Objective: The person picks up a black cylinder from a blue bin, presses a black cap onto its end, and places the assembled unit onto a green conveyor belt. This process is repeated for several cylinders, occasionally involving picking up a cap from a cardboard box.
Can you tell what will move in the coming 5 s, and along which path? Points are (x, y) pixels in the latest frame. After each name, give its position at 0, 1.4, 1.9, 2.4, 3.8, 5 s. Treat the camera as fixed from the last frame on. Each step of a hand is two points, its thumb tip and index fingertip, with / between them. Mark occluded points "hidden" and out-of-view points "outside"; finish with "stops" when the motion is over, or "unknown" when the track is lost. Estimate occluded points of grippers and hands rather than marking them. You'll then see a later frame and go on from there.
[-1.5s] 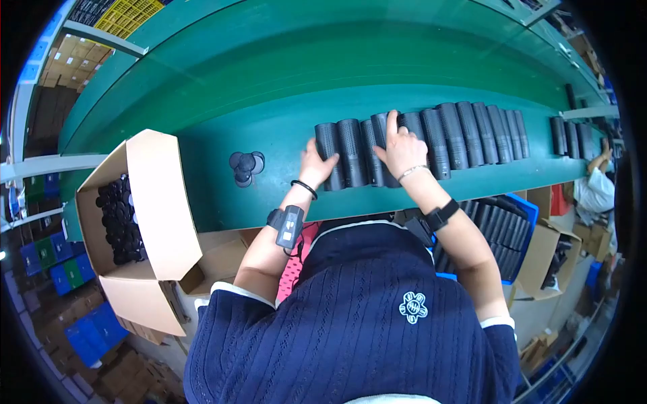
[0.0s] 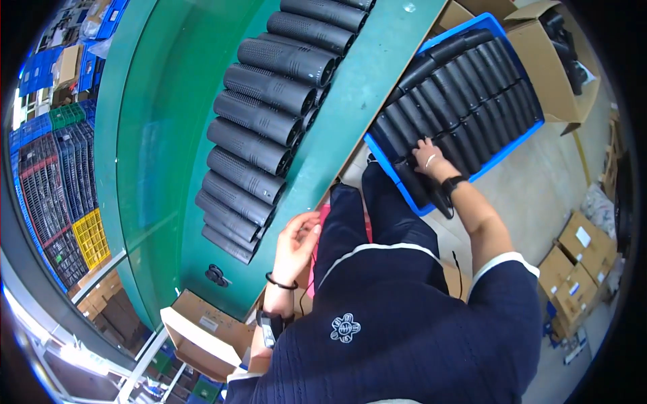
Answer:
black cylinder: (412, 174) (278, 227) (205, 283) (204, 295) (209, 286) (209, 296)
black cylinder: hidden (429, 166) (376, 150) (287, 203) (229, 219) (229, 217)
left hand: (319, 228)/(318, 214) (314, 237)/(282, 195) (241, 264)/(206, 239) (234, 271)/(202, 265) (232, 268)/(211, 258) (227, 278)/(214, 264)
right hand: (418, 171)/(416, 154) (431, 179)/(430, 147) (378, 194)/(360, 157) (290, 214)/(240, 222) (231, 237)/(224, 243) (222, 278)/(207, 270)

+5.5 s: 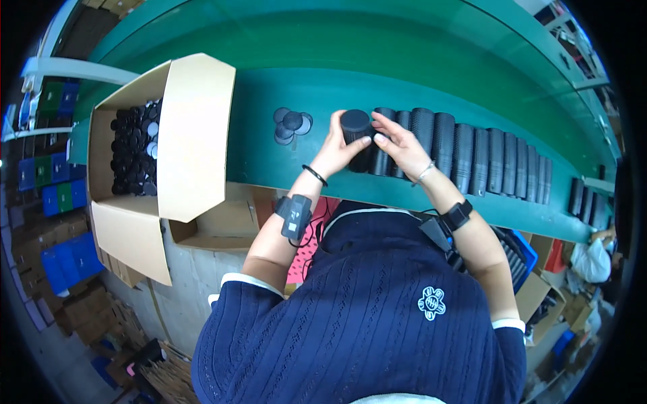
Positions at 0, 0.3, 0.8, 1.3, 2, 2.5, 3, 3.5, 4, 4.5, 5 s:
black cylinder: hidden hidden hidden (449, 265) (493, 282) (530, 242) (534, 172) stops
black cylinder: hidden hidden hidden hidden hidden hidden hidden (462, 269) (518, 266) (536, 263) (547, 260)
left hand: (368, 143)/(347, 112) (365, 120)/(341, 106) (345, 110)/(314, 93) (472, 227)/(474, 223) (480, 283)/(502, 275) (526, 234)/(530, 213) (502, 223)/(504, 222) (483, 245)/(482, 245) (498, 272)/(509, 259) (517, 257)/(524, 241) (525, 255)/(531, 241)
right hand: (376, 138)/(371, 120) (472, 173)/(463, 156) (450, 271)/(445, 275) (437, 265)/(454, 263) (489, 281)/(492, 270) (514, 253)/(526, 245) (528, 201)/(533, 198) (439, 275)/(453, 277) (484, 262)/(500, 258) (507, 267)/(512, 262) (491, 335)/(488, 334)

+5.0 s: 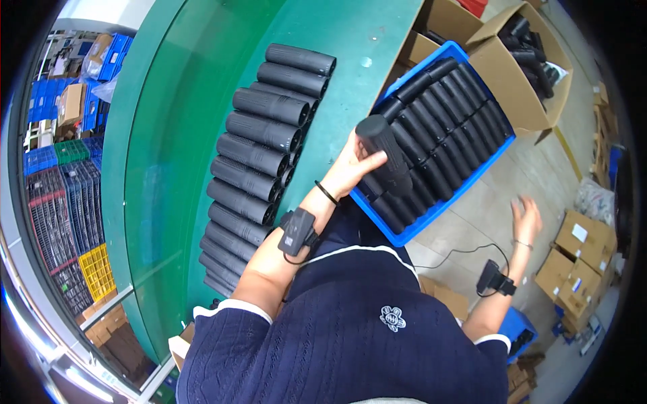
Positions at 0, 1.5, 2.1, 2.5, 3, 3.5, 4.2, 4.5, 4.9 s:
black cylinder: (271, 106) (271, 106) (271, 106) (276, 102) (270, 110) (292, 119) (276, 103) stops
black cylinder: (384, 154) (285, 77) stops
left hand: (388, 158)/(381, 124) (345, 146)/(359, 146) (309, 135)/(317, 133) (255, 89)/(238, 96) (258, 87)/(253, 84) (269, 84)/(269, 85) (254, 77)/(239, 86) (236, 82)/(223, 82) (334, 133)/(335, 131)
right hand: (515, 201)/(515, 199) (316, 90)/(313, 64) (330, 120)/(326, 109) (305, 121)/(304, 102) (290, 121)/(288, 90) (328, 103)/(326, 92) (436, 150)/(426, 154) (461, 186)/(468, 180) (439, 191)/(445, 179)

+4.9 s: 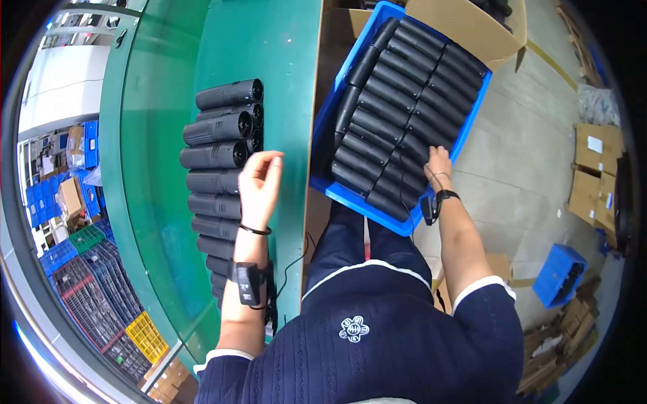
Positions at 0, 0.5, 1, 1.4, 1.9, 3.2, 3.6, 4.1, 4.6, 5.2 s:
black cylinder: (420, 151) (398, 163) (373, 175) (351, 182) (311, 163) (204, 199) stops
black cylinder: hidden hidden hidden hidden hidden (378, 126) (366, 142) (362, 193) (338, 180) (288, 142)
left hand: (276, 160)/(278, 156) (389, 171)/(384, 137) (376, 176)/(368, 153) (368, 200)/(351, 154) (326, 176)/(314, 138) (205, 204)/(173, 200) (337, 187)/(335, 174) (376, 204)/(362, 164) (350, 196)/(331, 159) (222, 177)/(234, 163)
right hand: (430, 163)/(432, 148) (430, 171)/(415, 145) (376, 130)/(379, 103) (351, 154)/(333, 138) (337, 187)/(329, 144) (398, 137)/(397, 123) (386, 160)/(386, 139) (385, 187)/(363, 158) (355, 208)/(345, 152) (312, 172)/(308, 126)

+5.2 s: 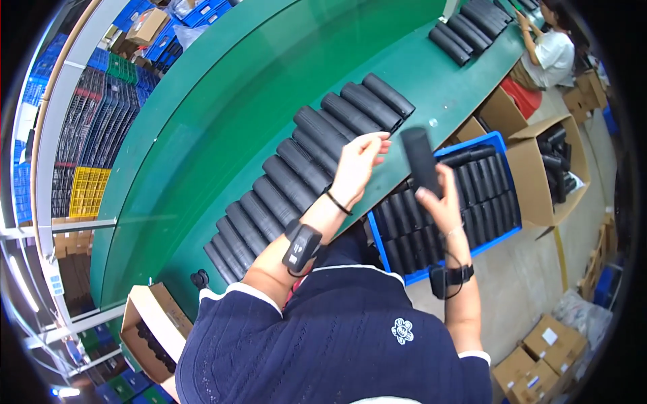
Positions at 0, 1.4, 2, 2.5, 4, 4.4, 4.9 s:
black cylinder: (422, 162) (396, 84) stops
black cylinder: hidden (458, 231) (444, 227) (433, 221) (334, 114) stops
left hand: (377, 140)/(386, 141) (397, 201)/(401, 204) (433, 240)/(448, 220) (426, 240)/(438, 210) (395, 200)/(398, 197) (402, 211)/(403, 210) (432, 238)/(443, 214)
right hand: (419, 190)/(434, 164) (450, 243)/(461, 238) (441, 246)/(458, 228) (468, 215)/(459, 204) (436, 191)/(435, 189) (448, 249)/(461, 242) (436, 239)/(456, 219)

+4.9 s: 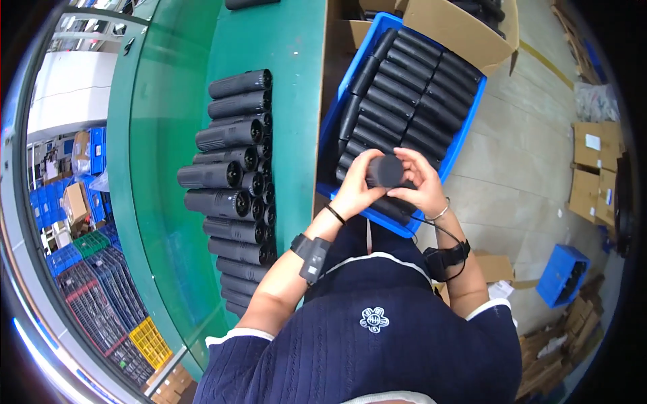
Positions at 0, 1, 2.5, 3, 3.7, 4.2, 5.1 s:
black cylinder: (385, 172) (268, 108) (232, 111) stops
black cylinder: hidden hidden (378, 119) (359, 194) (279, 145) (241, 63) (240, 63)
left hand: (390, 191)/(382, 158) (320, 170)/(318, 155) (343, 180)/(345, 171) (377, 201)/(367, 165) (272, 170)/(261, 160) (307, 197)/(310, 193) (332, 185)/(335, 185)
right hand: (390, 193)/(396, 155) (306, 131)/(302, 91) (387, 140)/(393, 119) (372, 156)/(365, 159) (328, 155)/(328, 113) (273, 65)/(270, 43) (391, 100)/(392, 98)

